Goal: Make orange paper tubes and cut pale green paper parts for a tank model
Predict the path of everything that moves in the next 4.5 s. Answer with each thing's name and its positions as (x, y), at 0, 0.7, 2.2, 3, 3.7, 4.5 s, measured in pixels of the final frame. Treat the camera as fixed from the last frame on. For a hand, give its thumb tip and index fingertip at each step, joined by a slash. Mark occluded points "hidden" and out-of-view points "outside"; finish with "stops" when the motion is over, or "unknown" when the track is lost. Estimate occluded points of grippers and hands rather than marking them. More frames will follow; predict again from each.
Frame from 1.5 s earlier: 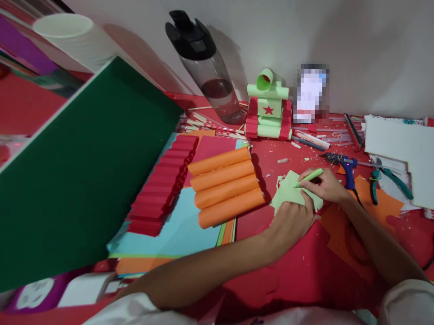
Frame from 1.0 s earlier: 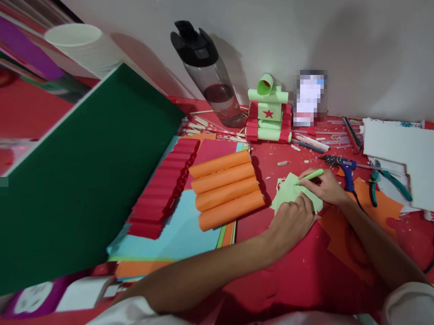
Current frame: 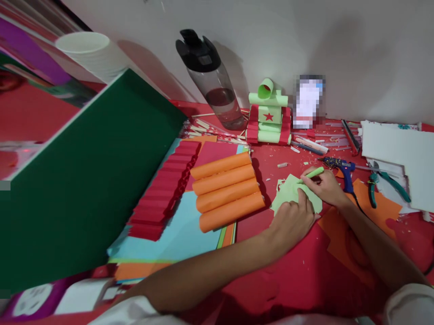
left hand: (316, 214)/(303, 201) (314, 214)/(303, 202) (313, 212)/(302, 202) (276, 175)/(281, 173) (287, 169)/(285, 174) (289, 176)/(293, 179)
right hand: (302, 177)/(301, 182) (302, 176)/(302, 180) (306, 174)/(311, 180) (311, 170)/(305, 168) (316, 171)/(315, 170) (310, 176)/(308, 174)

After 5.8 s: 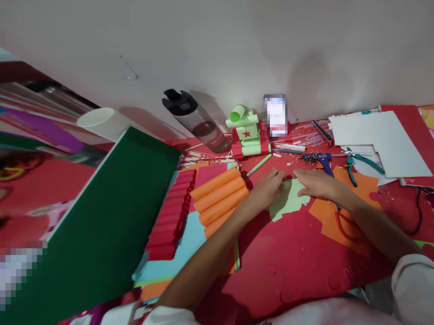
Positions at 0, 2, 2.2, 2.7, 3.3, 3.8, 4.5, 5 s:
pale green paper sheet: (290, 198) (269, 140) (266, 138) (262, 137) (226, 127) (245, 136) (243, 141) (243, 142)
red and yellow scissors: (346, 222) (343, 210) (343, 211) (333, 204) (267, 180) (271, 173) stops
left hand: (280, 186)/(284, 184) (273, 159)/(264, 146) (273, 158)/(263, 147) (269, 153)/(262, 147) (237, 142)/(234, 145) (254, 148)/(248, 144) (259, 147)/(258, 159) (257, 148)/(260, 159)
right hand: (299, 195)/(295, 183) (345, 212)/(340, 200) (345, 213)/(342, 200) (334, 206)/(328, 193) (264, 200)/(267, 176) (267, 175)/(267, 171) (265, 178)/(266, 171) (268, 175)/(266, 172)

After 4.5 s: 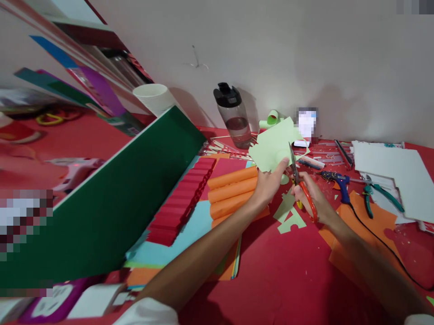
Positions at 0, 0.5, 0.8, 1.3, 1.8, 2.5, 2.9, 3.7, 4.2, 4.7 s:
pale green paper sheet: (275, 145) (274, 147) (274, 148) (274, 147) (275, 147) (277, 146) (279, 145) (281, 146) stops
red and yellow scissors: (300, 183) (299, 183) (299, 184) (298, 184) (299, 184) (300, 181) (301, 182) (303, 179) (305, 179) (307, 178)
left hand: (292, 155)/(285, 166) (290, 156)/(286, 167) (290, 157)/(286, 167) (289, 158)/(286, 164) (290, 158)/(286, 166) (290, 159)/(286, 164) (291, 159)/(288, 158) (291, 162)/(288, 160) (292, 164)/(290, 162) (294, 160)/(290, 173)
right hand: (289, 187)/(288, 180) (292, 184)/(288, 180) (288, 187)/(287, 181) (288, 189)/(289, 184) (290, 188)/(290, 182) (289, 187)/(291, 182) (292, 185)/(292, 180) (295, 184)/(294, 180) (296, 183)/(297, 182) (298, 181)/(297, 179)

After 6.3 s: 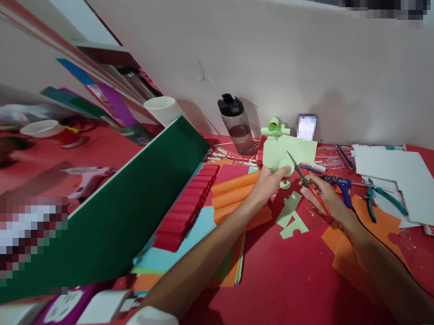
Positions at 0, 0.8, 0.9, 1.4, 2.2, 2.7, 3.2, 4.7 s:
pale green paper sheet: (289, 153) (289, 155) (290, 156) (292, 156) (291, 157) (297, 161) (298, 163) (296, 156)
left hand: (293, 167)/(287, 170) (294, 165)/(286, 174) (294, 165)/(287, 175) (294, 167)/(289, 174) (292, 167)/(287, 173) (296, 173)/(291, 178) stops
right hand: (297, 191)/(297, 186) (296, 192)/(298, 188) (296, 193)/(300, 190) (297, 192)/(295, 185) (297, 194)/(297, 187) (303, 200)/(301, 188) (303, 195)/(302, 188) (291, 194)/(294, 186)

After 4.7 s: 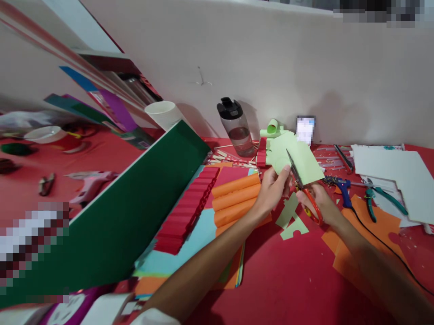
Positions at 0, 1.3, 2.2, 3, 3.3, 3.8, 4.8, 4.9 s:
right hand: (290, 195)/(293, 187) (298, 200)/(292, 173) (300, 192)/(293, 177) (295, 194)/(293, 177) stops

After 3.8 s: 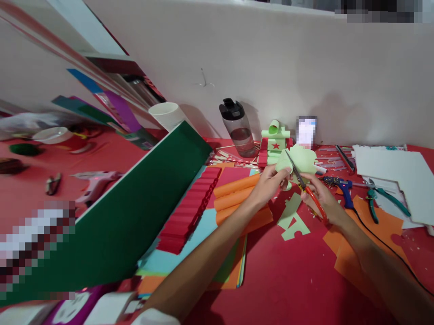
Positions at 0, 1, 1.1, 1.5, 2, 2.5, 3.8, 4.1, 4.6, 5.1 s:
left hand: (293, 167)/(288, 180) (295, 167)/(287, 180) (295, 167)/(287, 180) (293, 165)/(288, 178) (280, 154)/(285, 168) (295, 166)/(288, 177) (297, 166)/(294, 177) (293, 163)/(288, 179) (295, 165)/(290, 180) (295, 168)/(288, 182)

